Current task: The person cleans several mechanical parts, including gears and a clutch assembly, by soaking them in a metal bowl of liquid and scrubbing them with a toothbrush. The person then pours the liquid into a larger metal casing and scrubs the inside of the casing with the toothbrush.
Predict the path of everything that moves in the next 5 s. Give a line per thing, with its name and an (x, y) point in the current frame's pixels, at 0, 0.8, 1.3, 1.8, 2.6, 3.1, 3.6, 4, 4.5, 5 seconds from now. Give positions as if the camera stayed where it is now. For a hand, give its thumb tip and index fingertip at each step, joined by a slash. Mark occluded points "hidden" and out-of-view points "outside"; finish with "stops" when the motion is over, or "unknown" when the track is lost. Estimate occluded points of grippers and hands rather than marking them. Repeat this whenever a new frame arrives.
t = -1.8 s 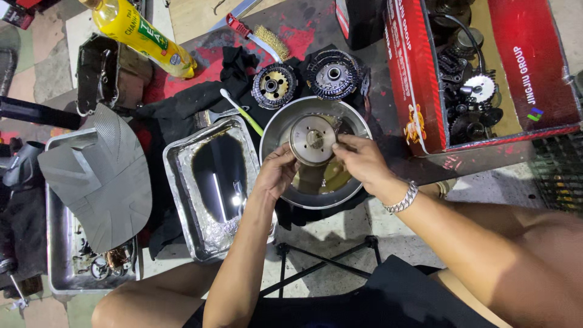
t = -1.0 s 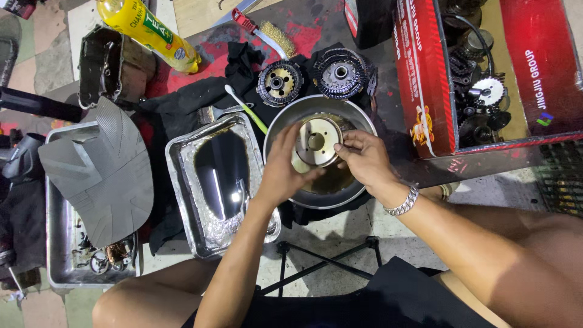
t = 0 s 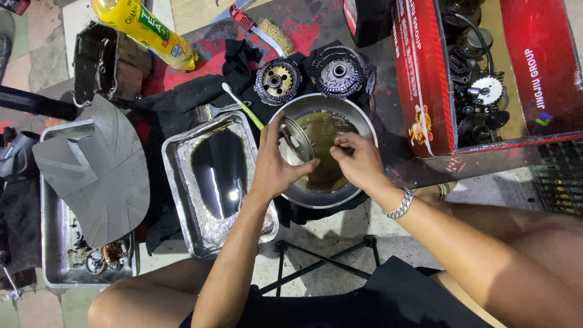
round metal clutch pressure plate with posts: (297, 142) (299, 148) (295, 142) (325, 93) (324, 93) (339, 59) (342, 63) (336, 64) stops
left hand: (316, 164)/(282, 113) (311, 174)/(286, 121) (311, 163)/(281, 114) (338, 118)/(306, 56) (341, 118)/(301, 61) (343, 87)/(328, 27) (349, 92)/(334, 35) (261, 91)/(253, 88) (268, 95)/(261, 102) (264, 88)/(258, 91)
right hand: (332, 150)/(332, 144) (349, 114)/(354, 89) (365, 97)/(371, 85) (351, 101)/(350, 92) (350, 109)/(344, 103) (327, 128)/(324, 124) (323, 132)/(321, 128) (322, 135)/(319, 132) (319, 142)/(316, 138) (319, 144)/(316, 140)

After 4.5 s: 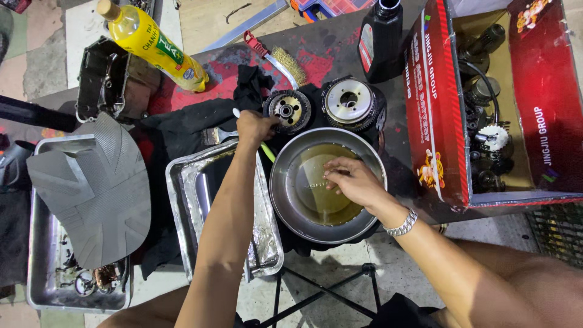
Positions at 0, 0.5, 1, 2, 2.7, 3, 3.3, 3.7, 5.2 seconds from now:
left hand: (276, 118)/(268, 124) (272, 110)/(266, 113) (308, 181)/(305, 172) (303, 160)/(299, 163) (334, 172)/(327, 169) (339, 176)/(333, 167) (330, 162)/(329, 156) (322, 157)/(309, 155) (330, 160)/(321, 156)
right hand: (328, 175)/(324, 169) (328, 177)/(324, 172) (358, 150)/(360, 140) (360, 220)/(356, 205) (360, 207)/(354, 182) (360, 211)/(358, 185) (352, 226)/(343, 203) (349, 230)/(342, 216) (349, 224)/(343, 201)

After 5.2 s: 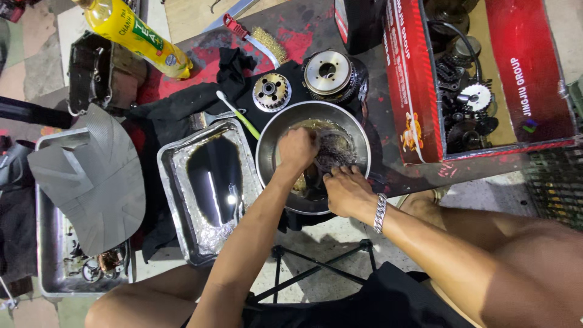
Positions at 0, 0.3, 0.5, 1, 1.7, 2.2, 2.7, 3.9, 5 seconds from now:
thin steel clutch ring with inner teeth: hidden (320, 135) (310, 132) (304, 130) (311, 136) (319, 119) (328, 78) stops
thin steel clutch ring with inner teeth: hidden (301, 176) (301, 176) (301, 176) (301, 176) (301, 176) (301, 176) (306, 146) (310, 135)
left hand: (316, 140)/(306, 138) (305, 138)/(302, 136) (291, 140)/(289, 136) (285, 144)/(282, 138) (292, 147)/(291, 140) (300, 132)/(298, 129) (308, 89)/(308, 90) (302, 140)/(286, 137) (294, 144)/(289, 140)
right hand: (336, 199)/(330, 178) (338, 196)/(330, 174) (338, 194)/(332, 178) (335, 196)/(332, 180) (337, 198)/(334, 183) (338, 198)/(333, 181) (336, 196)/(332, 178) (337, 222)/(326, 204) (336, 225)/(322, 203)

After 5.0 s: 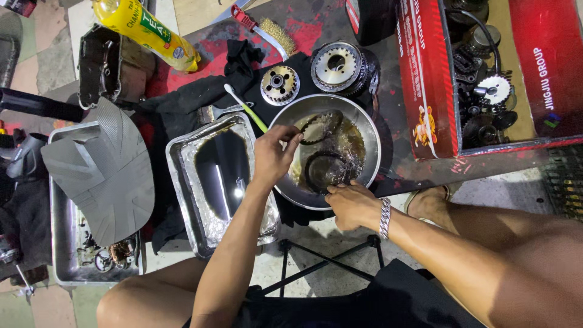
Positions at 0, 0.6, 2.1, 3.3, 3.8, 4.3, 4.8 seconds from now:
thin steel clutch ring with inner teeth: (320, 127) (314, 127) (304, 128) (340, 69) stops
dark clutch friction ring: hidden hidden hidden hidden hidden (332, 146) (322, 136)
left hand: (303, 136)/(298, 132) (296, 138)/(291, 133) (289, 139)/(286, 138) (305, 154)/(294, 150) (320, 143)/(308, 143) (313, 153)/(309, 149) (304, 149)/(299, 143)

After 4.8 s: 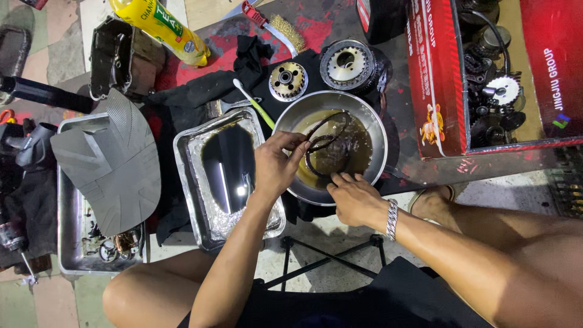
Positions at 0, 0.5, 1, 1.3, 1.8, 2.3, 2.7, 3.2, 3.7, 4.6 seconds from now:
dark clutch friction ring: (327, 130) (325, 128) (324, 113) (325, 129) (347, 65) stops
dark clutch friction ring: (326, 157) (326, 157) (326, 157) (326, 157) (326, 157) (326, 157) (325, 140) (341, 142) (331, 138) (328, 129)
left hand: (309, 144)/(304, 138) (308, 144)/(304, 137) (303, 139)/(300, 132) (311, 143)/(309, 139) (321, 77)/(324, 84) (309, 100)/(303, 102) (318, 141)/(298, 137) (324, 139)/(309, 138) (314, 148)/(309, 145) (310, 145)/(305, 141)

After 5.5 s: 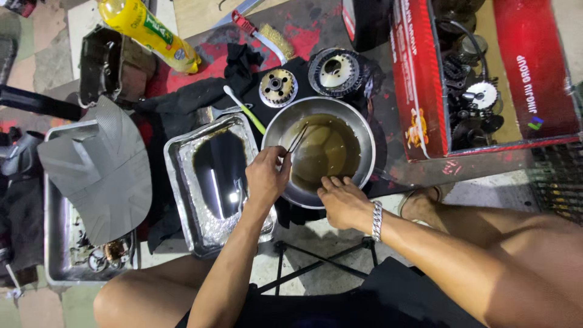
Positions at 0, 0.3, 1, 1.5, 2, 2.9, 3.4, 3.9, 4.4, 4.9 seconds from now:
splined metal clutch hub with holes: (278, 87) (278, 87) (278, 87) (275, 87) (274, 75) (306, 136) (346, 147) (319, 138) (298, 149) (299, 154)
dark clutch friction ring: (296, 141) (295, 127) (335, 72) stops
left hand: (289, 156)/(284, 155) (285, 142)/(279, 140) (312, 79)/(313, 85) (281, 93)/(257, 76) (282, 89)/(257, 73) (316, 153)/(291, 122) (346, 168)/(333, 130) (299, 138)/(302, 139) (286, 153)/(281, 153) (289, 157)/(285, 155)
right hand: (334, 214)/(322, 191) (334, 213)/(323, 190) (332, 212)/(322, 190) (332, 214)/(322, 191) (332, 212)/(322, 190) (334, 216)/(324, 194) (335, 221)/(324, 197) (336, 223)/(323, 197) (341, 189)/(341, 156) (362, 160)/(377, 134)

